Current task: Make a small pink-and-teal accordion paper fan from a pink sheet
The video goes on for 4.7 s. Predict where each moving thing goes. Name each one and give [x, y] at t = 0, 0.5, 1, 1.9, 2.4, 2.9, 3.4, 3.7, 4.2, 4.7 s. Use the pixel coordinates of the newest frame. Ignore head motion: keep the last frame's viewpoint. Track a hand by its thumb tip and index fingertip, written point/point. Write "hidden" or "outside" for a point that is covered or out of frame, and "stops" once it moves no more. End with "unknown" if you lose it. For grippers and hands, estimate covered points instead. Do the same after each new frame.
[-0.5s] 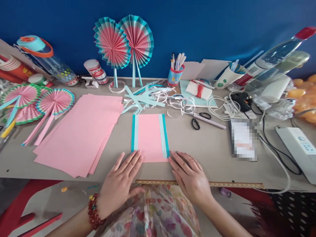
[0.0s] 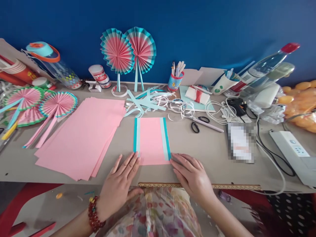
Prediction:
pink paper sheet with teal borders: [152, 140] [150, 144] [165, 143] [143, 159] [145, 152] [145, 146] [148, 143] [149, 144] [148, 143] [148, 141]
left hand: [142, 185]/[143, 160] [124, 176]/[122, 159] [148, 171]/[161, 160] [124, 193]/[139, 181] [140, 182]/[149, 165] [145, 166]/[148, 162] [140, 165]/[137, 167] [139, 165]/[137, 167] [136, 165]/[134, 167] [135, 158]/[134, 160]
right hand: [178, 168]/[170, 160] [151, 166]/[152, 169] [163, 179]/[158, 171] [165, 151]/[157, 139] [166, 135]/[157, 128] [154, 171]/[153, 156] [162, 167]/[162, 165] [166, 167]/[164, 165] [160, 164]/[158, 165] [150, 160]/[153, 162]

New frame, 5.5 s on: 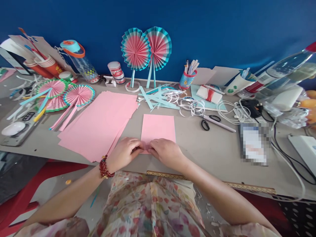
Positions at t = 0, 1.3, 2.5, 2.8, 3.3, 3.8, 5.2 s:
left hand: [142, 148]/[143, 151] [142, 149]/[141, 153] [143, 150]/[142, 153] [143, 150]/[141, 153] [142, 150]/[141, 154] [142, 150]/[141, 154] [150, 162]/[158, 153]
right hand: [149, 150]/[153, 149] [150, 150]/[153, 150] [158, 151]/[162, 152] [162, 150]/[164, 153] [162, 151]/[165, 154] [161, 153]/[164, 154] [170, 153]/[174, 154]

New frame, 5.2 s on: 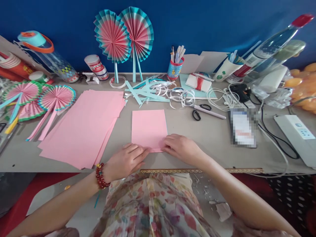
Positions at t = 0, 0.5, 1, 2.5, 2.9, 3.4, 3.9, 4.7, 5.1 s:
pink paper sheet with teal borders: [150, 130] [150, 130] [150, 129] [150, 129] [150, 130] [150, 131] [150, 131] [149, 132] [140, 129]
left hand: [143, 161]/[151, 150] [144, 162]/[152, 151] [143, 162]/[152, 151] [149, 173]/[157, 150] [149, 174]/[156, 150] [143, 178]/[143, 151] [139, 175]/[138, 149] [119, 166]/[127, 161] [144, 153]/[148, 157]
right hand: [163, 148]/[167, 149] [164, 147]/[165, 150] [164, 146]/[167, 149] [168, 148]/[170, 147] [166, 168]/[163, 149] [165, 174]/[163, 148] [165, 172]/[163, 147] [162, 152]/[159, 151] [155, 159]/[151, 153]

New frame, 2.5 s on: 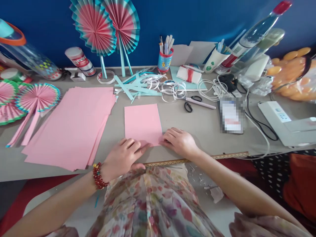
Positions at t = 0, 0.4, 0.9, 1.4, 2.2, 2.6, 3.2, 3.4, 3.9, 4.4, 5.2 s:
pink paper sheet with teal borders: [143, 124] [143, 125] [143, 126] [143, 126] [142, 126] [131, 124] [138, 115] [139, 122] [142, 125] [148, 126] [147, 126]
left hand: [145, 167]/[151, 144] [145, 168]/[150, 144] [139, 173]/[137, 146] [135, 171]/[132, 145] [113, 163]/[120, 158] [137, 148]/[142, 151] [134, 140]/[136, 137] [142, 143]/[141, 140] [135, 146]/[139, 148] [133, 146]/[138, 141] [133, 146]/[135, 146]
right hand: [162, 141]/[164, 140] [161, 160]/[157, 143] [161, 166]/[158, 142] [160, 165]/[157, 141] [156, 145]/[153, 144] [149, 153]/[144, 147] [167, 165]/[165, 164] [159, 153]/[151, 146] [157, 147]/[152, 144] [158, 148]/[153, 145] [165, 145]/[161, 144]

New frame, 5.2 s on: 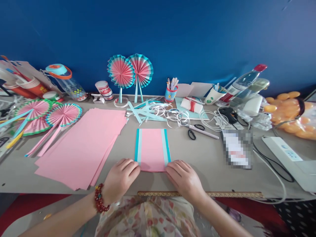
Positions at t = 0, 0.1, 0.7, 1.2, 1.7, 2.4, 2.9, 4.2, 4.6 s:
left hand: [137, 169]/[139, 170] [137, 170]/[139, 170] [139, 168]/[141, 169] [138, 162]/[138, 164] stops
right hand: [168, 172]/[165, 171] [170, 171]/[167, 171] [160, 170]/[159, 172] [151, 162]/[154, 163] stops

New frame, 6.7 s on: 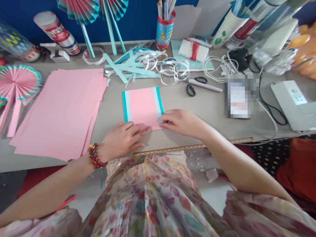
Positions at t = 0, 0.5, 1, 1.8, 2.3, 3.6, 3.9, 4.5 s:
pink paper sheet with teal borders: [143, 109] [143, 108] [143, 109] [144, 109] [143, 110] [144, 111] [143, 110] [148, 105]
left hand: [143, 144]/[150, 129] [144, 145]/[150, 128] [144, 145]/[150, 128] [143, 147]/[149, 129] [141, 150]/[143, 130] [130, 149]/[133, 131] [127, 146]/[133, 131] [115, 135]/[116, 120]
right hand: [163, 124]/[167, 128] [161, 124]/[166, 128] [160, 125]/[165, 127] [165, 140]/[160, 125] [166, 142]/[160, 124] [167, 142]/[161, 124] [161, 129]/[152, 120] [147, 126]/[138, 124]

